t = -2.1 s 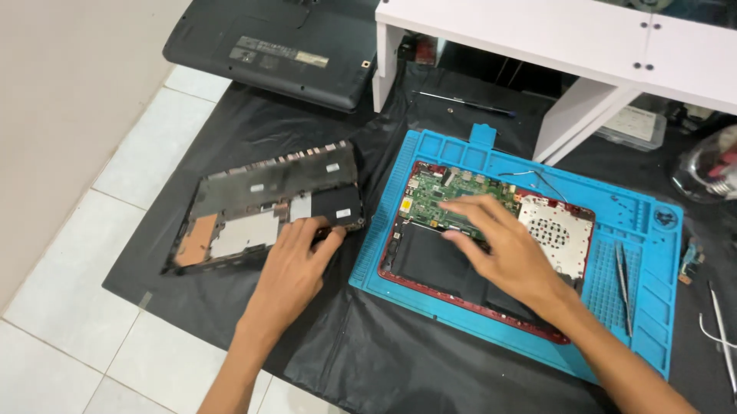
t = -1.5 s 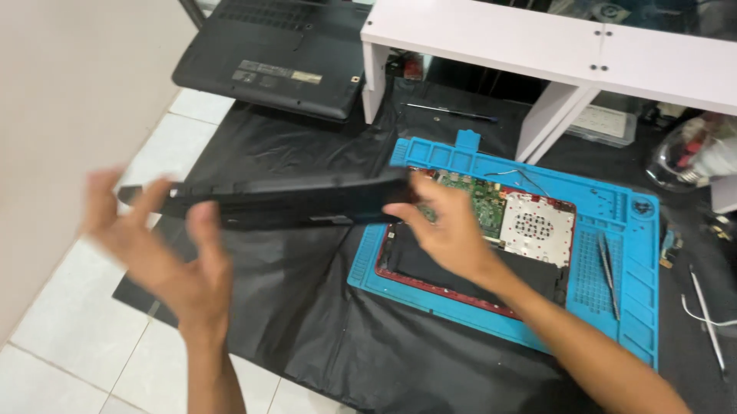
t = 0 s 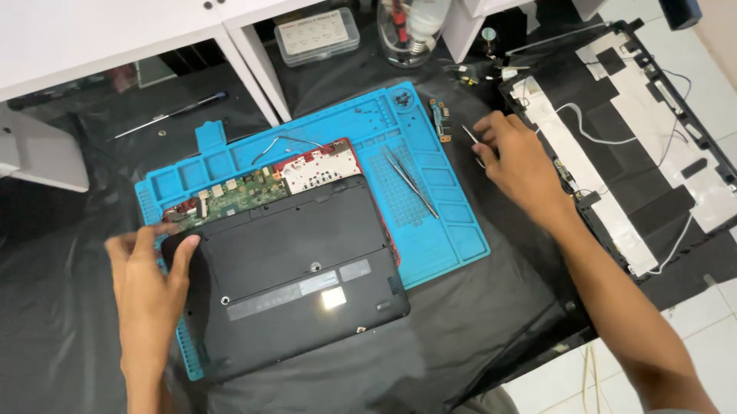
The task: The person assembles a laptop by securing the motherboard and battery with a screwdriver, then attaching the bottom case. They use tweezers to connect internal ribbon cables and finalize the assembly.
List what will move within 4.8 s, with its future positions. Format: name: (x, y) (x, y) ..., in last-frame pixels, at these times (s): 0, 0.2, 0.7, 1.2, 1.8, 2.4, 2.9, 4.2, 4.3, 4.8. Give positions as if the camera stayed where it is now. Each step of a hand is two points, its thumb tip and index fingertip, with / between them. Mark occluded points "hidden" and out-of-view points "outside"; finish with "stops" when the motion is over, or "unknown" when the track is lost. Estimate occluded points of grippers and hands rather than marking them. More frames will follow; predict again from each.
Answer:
black access panel: (302, 238) (257, 255) (257, 255) (257, 255) (257, 255) (257, 255) (257, 255) (279, 253) (277, 252) (282, 247)
metal pry tool: (474, 140) (475, 138) (440, 136) (367, 129) (323, 139) (329, 144) (369, 96) (485, 161) stops
left hand: (194, 239)/(169, 224) (227, 227)/(200, 203) (322, 211)/(309, 189) (354, 228)/(305, 196) (349, 225)/(297, 197) (347, 224)/(300, 201) (349, 225)/(300, 204) (305, 222)/(303, 208) (305, 220)/(301, 206) (295, 214)/(285, 198)
right hand: (472, 149)/(474, 131) (480, 140)/(483, 122) (452, 132)/(458, 126) (363, 152)/(366, 130) (322, 154)/(321, 145) (323, 163)/(323, 156) (361, 131)/(362, 118) (373, 163)/(380, 109) (354, 221)/(343, 165) (323, 233)/(302, 191)

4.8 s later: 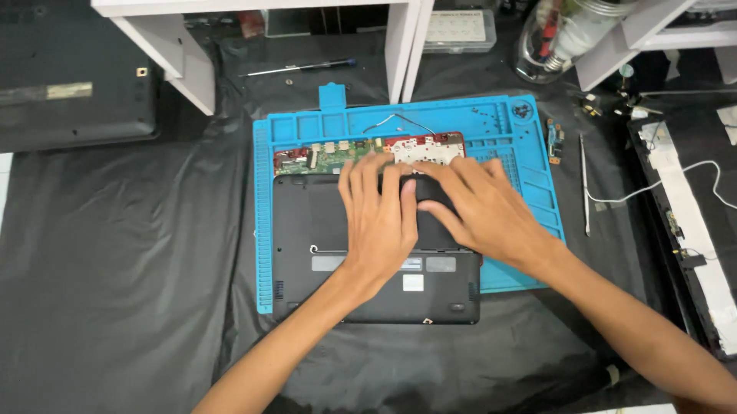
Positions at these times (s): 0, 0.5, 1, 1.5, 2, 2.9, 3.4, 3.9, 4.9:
black laptop bottom case: (378, 251) (378, 251) (378, 251) (371, 251) (379, 254) (147, 277) (143, 272) (150, 270) (157, 261)
black access panel: (389, 213) (377, 217) (151, 255) (189, 215) stops
red laptop chassis with motherboard and battery: (371, 155) (371, 155) (371, 155) (371, 155) (371, 155) (371, 155) (371, 155) (371, 155) (376, 229)
left hand: (411, 185)/(405, 168) (360, 272)/(373, 195) (194, 255)/(121, 246) (279, 253)/(247, 235) (291, 276)/(261, 247) (38, 302)/(18, 282) (45, 299)/(31, 281) (72, 305)/(41, 296) (296, 226)/(284, 202)
right hand: (428, 210)/(422, 166) (393, 214)/(388, 167) (378, 256)/(367, 214) (436, 266)/(451, 217) (476, 282)/(491, 228) (259, 290)/(252, 241) (247, 293)/(249, 245) (285, 309)/(263, 264) (473, 257)/(485, 236)

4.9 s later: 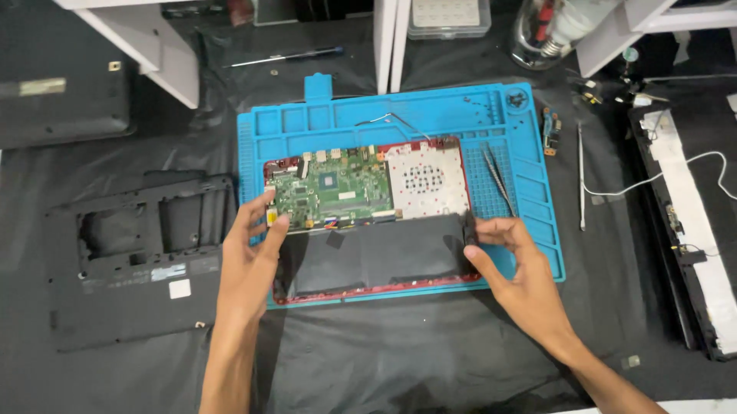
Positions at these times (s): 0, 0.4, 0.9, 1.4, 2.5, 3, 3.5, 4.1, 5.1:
metal tweezers: (499, 182) (499, 182) (505, 184) (512, 186) (357, 126) (363, 133) stops
left hand: (287, 220)/(275, 194) (304, 213)/(288, 180) (307, 173)/(288, 153) (321, 174)/(314, 154) (273, 170)/(282, 143) (284, 171)/(294, 160) (288, 162)/(292, 154) (275, 178)/(287, 154) (289, 174)/(292, 167)
right hand: (470, 252)/(483, 230) (497, 226)/(503, 201) (411, 167)/(407, 146) (486, 163)/(489, 143) (320, 129)/(313, 126) (330, 131)/(336, 120) (326, 136)/(332, 128) stops

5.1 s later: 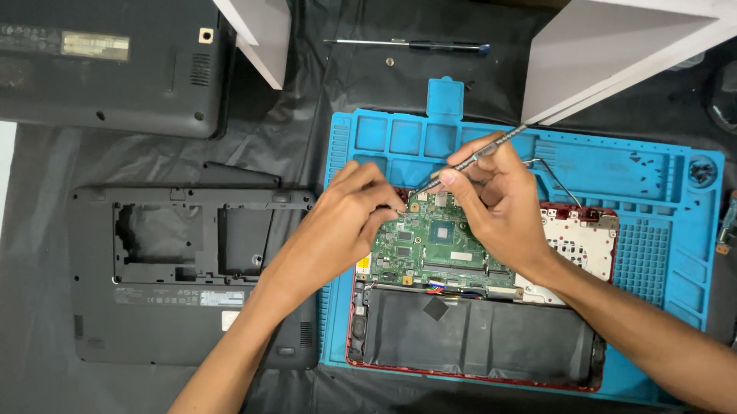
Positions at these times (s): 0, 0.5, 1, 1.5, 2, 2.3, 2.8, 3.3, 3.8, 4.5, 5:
metal tweezers: (470, 159) (469, 174) (462, 235) (429, 260) (426, 261) (417, 262) (418, 262) (414, 263) (411, 266) outside (731, 254)
left hand: (389, 215)/(395, 207) (375, 219)/(382, 200) (376, 222)/(372, 204) (377, 210)/(370, 195) (376, 208)/(370, 196) (374, 207)/(370, 189) (373, 201)/(366, 179) (375, 201)/(364, 186) (351, 220)/(370, 163) (447, 196)/(449, 179) (534, 248)/(527, 195)
right hand: (445, 177)/(455, 162) (443, 190)/(453, 171) (462, 210)/(446, 208) (427, 230)/(397, 212) (430, 229)/(395, 209) (424, 236)/(396, 207) (420, 234)/(392, 206) (418, 238)/(386, 207) (414, 246)/(393, 210) (690, 204)/(714, 188) (690, 242)/(722, 239)

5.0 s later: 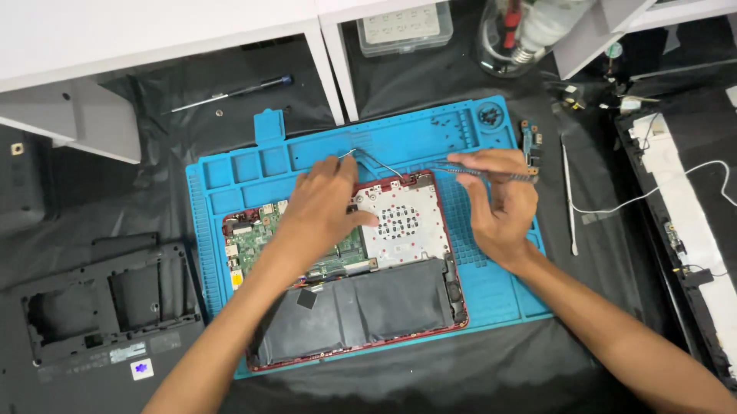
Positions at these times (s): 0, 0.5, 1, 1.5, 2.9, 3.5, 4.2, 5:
red laptop chassis with motherboard and battery: (346, 270) (342, 267) (348, 263) (344, 266) (324, 280) (281, 310) (314, 232) (296, 228)
metal tweezers: (486, 173) (474, 161) (485, 237) (468, 276) (524, 310) (455, 250) (326, 129) (299, 272)
thin antenna wires: (362, 152) (362, 152) (362, 152) (362, 152) (318, 137) (294, 230) (274, 305) (303, 313)
left hand: (372, 220)/(348, 180) (371, 218)/(344, 164) (343, 197)/(341, 182) (353, 209)/(340, 181) (298, 240)/(305, 227) (171, 358)/(169, 345) (295, 335)/(296, 303) (199, 276)/(203, 257)
right hand: (463, 174)/(470, 163) (484, 153)/(468, 177) (486, 234)/(463, 242) (477, 283)/(461, 294) (553, 306)/(514, 317) (413, 303)/(454, 284) (325, 166)/(344, 139) (300, 281)/(293, 274)

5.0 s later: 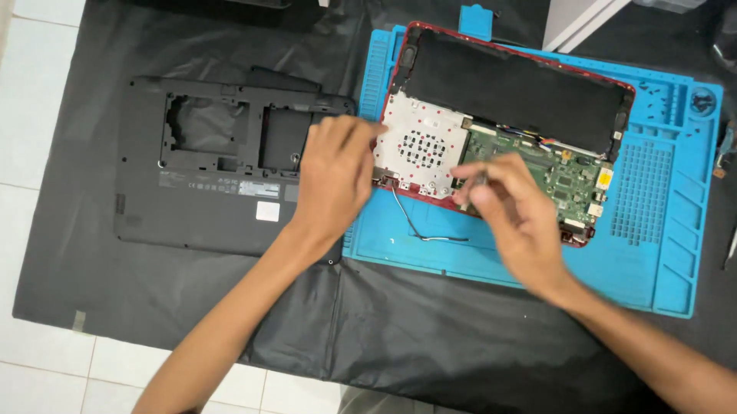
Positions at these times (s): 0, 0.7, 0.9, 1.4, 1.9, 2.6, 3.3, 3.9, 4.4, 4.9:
metal tweezers: (478, 182) (465, 225) (454, 228) (467, 228) (473, 228) (463, 235) (466, 230) (516, 204) (501, 218) (494, 204)
thin antenna wires: (416, 233) (416, 233) (416, 233) (412, 211) (440, 200) (430, 203) (432, 203) stops
left hand: (362, 147)/(379, 128) (368, 178)/(383, 155) (366, 182)/(381, 158) (366, 200)/(380, 183) (369, 204)/(390, 185) (377, 205)/(389, 185) (380, 210)/(399, 192) (387, 210)/(407, 192) (386, 212)/(407, 190) (396, 218)/(413, 189)
right hand: (477, 191)/(465, 183) (439, 232)/(453, 215) (434, 233)/(447, 216) (444, 229)/(455, 216) (450, 220)/(457, 215) (447, 225)/(446, 220) (440, 224)/(449, 218) (481, 206)/(503, 194) (467, 214)/(484, 207) (467, 207)/(486, 197)

